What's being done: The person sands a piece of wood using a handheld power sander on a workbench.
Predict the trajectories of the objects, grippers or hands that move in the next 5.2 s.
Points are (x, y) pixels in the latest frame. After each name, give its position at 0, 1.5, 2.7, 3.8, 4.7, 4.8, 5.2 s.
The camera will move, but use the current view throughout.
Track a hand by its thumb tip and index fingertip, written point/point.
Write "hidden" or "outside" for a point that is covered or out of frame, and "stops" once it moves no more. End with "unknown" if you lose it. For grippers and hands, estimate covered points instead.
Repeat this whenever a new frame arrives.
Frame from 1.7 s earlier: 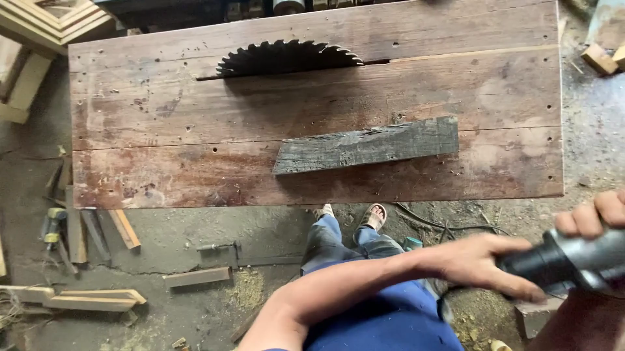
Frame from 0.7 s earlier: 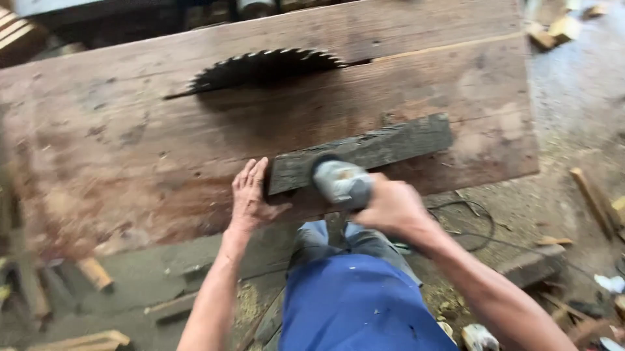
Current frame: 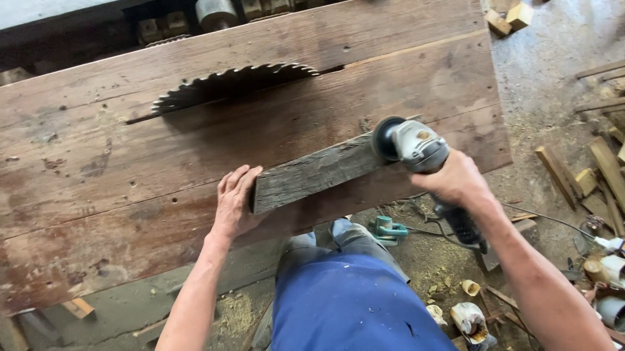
gray and black handheld power sander: (430, 159) (440, 158) (313, 204) (329, 179) (487, 160) (491, 168) (386, 186)
weathered gray wood piece: (337, 164) (332, 160) (332, 158) (338, 153) (340, 165) (337, 160) (325, 154)
left hand: (267, 214)/(260, 170) (267, 212)/(260, 168) (265, 207)/(259, 168) (269, 208)/(259, 168) (277, 214)/(259, 171) (273, 221)/(257, 180) (258, 240)/(229, 187)
right hand: (401, 187)/(420, 171) (418, 184)/(435, 171) (308, 229)/(332, 204) (321, 210)/(346, 181) (463, 181)/(473, 176) (466, 193)/(476, 184) (370, 224)/(392, 195)

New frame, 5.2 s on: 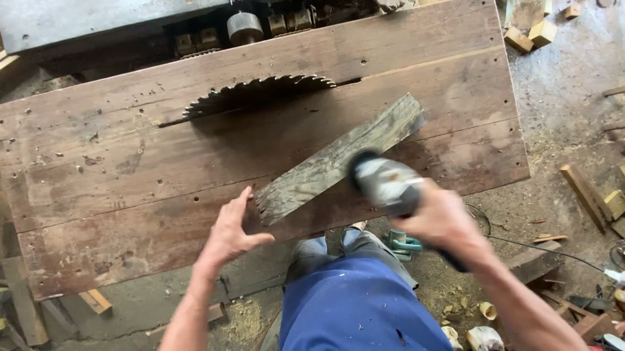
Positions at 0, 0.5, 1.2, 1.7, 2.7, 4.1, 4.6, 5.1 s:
gray and black handheld power sander: (398, 192) (408, 141) (326, 193) (431, 117) (468, 119) (372, 126) (284, 194) (351, 138)
weathered gray wood piece: (340, 160) (336, 160) (335, 152) (329, 158) (325, 151) (312, 146) (312, 149) (306, 155)
left hand: (272, 241)/(248, 189) (288, 219)/(267, 182) (283, 222)/(267, 180) (281, 218)/(266, 176) (280, 216)/(260, 190) (269, 211)/(237, 185) (254, 210)/(241, 184) (259, 211)/(242, 186)
right hand: (381, 229)/(404, 202) (390, 172)/(415, 156) (332, 219)/(345, 193) (411, 147)/(433, 140) (447, 148)/(459, 149) (353, 163)/(376, 141) (298, 212)/(306, 191) (338, 172)/(357, 152)

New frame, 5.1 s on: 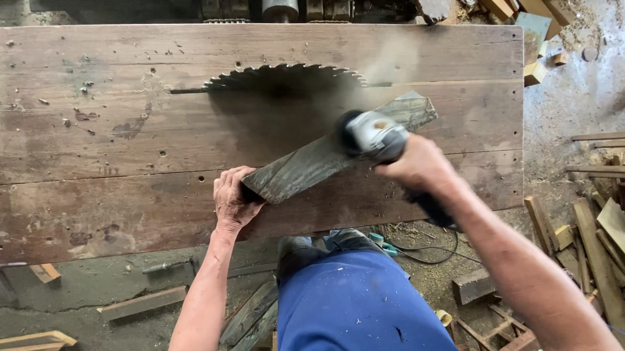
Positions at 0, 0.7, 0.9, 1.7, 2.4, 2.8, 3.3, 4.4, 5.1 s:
gray and black handheld power sander: (387, 142) (449, 117) (457, 115) (341, 181) (454, 115) (442, 158) (321, 200) (404, 147) (477, 196)
weathered gray wood piece: (335, 151) (341, 148) (341, 148) (344, 143) (342, 146) (338, 139) (330, 135) (305, 169) (257, 197)
left hand: (264, 199)/(253, 171) (263, 194)/(253, 172) (264, 194)/(253, 172) (262, 198)/(254, 170) (288, 211)/(243, 166) (278, 203)/(252, 174) (283, 203)/(246, 178) (246, 223)/(219, 184) (181, 238)/(165, 196)
right hand: (370, 174)/(387, 157) (434, 145)/(439, 141) (440, 143)/(447, 142) (342, 210)/(356, 183) (437, 145)/(444, 138) (423, 190)/(429, 170) (316, 231)/(331, 199) (378, 182)/(397, 166) (453, 221)/(460, 210)

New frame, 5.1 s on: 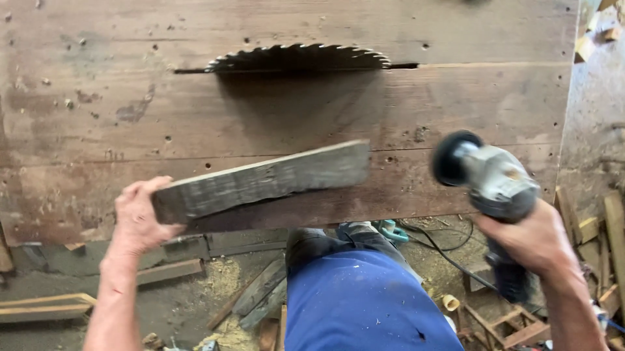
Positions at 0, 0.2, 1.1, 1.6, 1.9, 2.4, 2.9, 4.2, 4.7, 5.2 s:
gray and black handheld power sander: (505, 195) (529, 218) (504, 181) (488, 181) (393, 187) (402, 192) (509, 184) (422, 190) (425, 197) (525, 197)
weathered gray wood piece: (266, 182) (308, 179) (414, 166) (413, 166) (424, 163) (421, 163) (418, 166) (428, 157) (424, 160) (420, 167)
left hand: (188, 222)/(171, 179) (214, 208)/(209, 161) (325, 194)/(328, 153) (327, 193)/(328, 152) (328, 192)/(328, 151) (327, 193)/(328, 150) (326, 194)/(327, 151) (326, 197)/(326, 150) (328, 195)/(326, 149) (331, 187)/(326, 152)
right hand: (475, 221)/(484, 209) (500, 241)/(510, 226) (472, 208)/(496, 197) (458, 206)/(478, 194) (378, 215)/(406, 195) (387, 218)/(414, 201) (471, 210)/(490, 202) (395, 213)/(423, 197) (401, 228)/(430, 210) (499, 222)/(508, 215)

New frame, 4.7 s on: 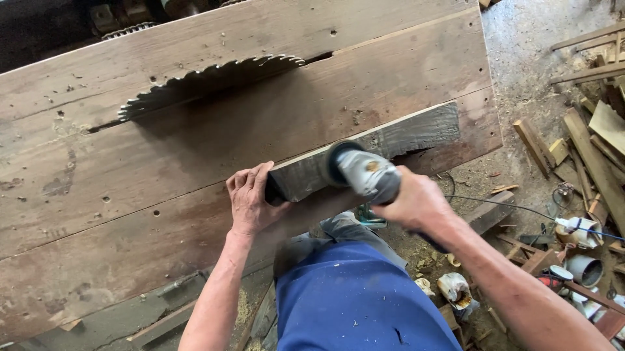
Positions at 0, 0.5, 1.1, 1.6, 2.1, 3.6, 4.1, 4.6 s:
gray and black handheld power sander: (378, 180) (469, 151) (363, 168) (360, 174) (489, 130) (360, 175) (446, 143) (457, 143)
weathered gray wood piece: (369, 144) (367, 152) (375, 140) (368, 143) (368, 149) (369, 143) (364, 152) (361, 155)
right hand: (363, 217)/(387, 190) (452, 183)/(460, 173) (350, 200)/(376, 172) (349, 206)/(374, 181) (468, 158)/(480, 153) (348, 206)/(377, 181) (419, 176)/(434, 163) (441, 172)/(448, 166)

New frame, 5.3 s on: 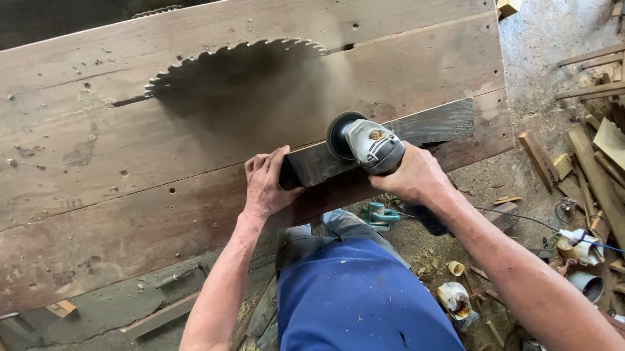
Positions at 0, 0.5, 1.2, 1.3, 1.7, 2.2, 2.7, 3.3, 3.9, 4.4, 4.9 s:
gray and black handheld power sander: (383, 153) (365, 158) (422, 169) (449, 163) (502, 139) (406, 159) (363, 165) (491, 130) (407, 148) (348, 167) (435, 167)
weathered gray wood piece: (393, 132) (385, 135) (375, 140) (381, 143) (382, 142) (392, 127) (384, 137) (380, 142) (352, 153) (379, 138) (377, 144)
right hand: (362, 183)/(387, 161) (349, 187)/(373, 163) (398, 202)/(416, 185) (424, 194)/(440, 182) (480, 164)/(488, 160) (380, 193)/(402, 173) (351, 194)/(376, 172) (471, 157)/(481, 150) (384, 180)/(404, 161) (337, 196)/(361, 172) (413, 200)/(431, 183)

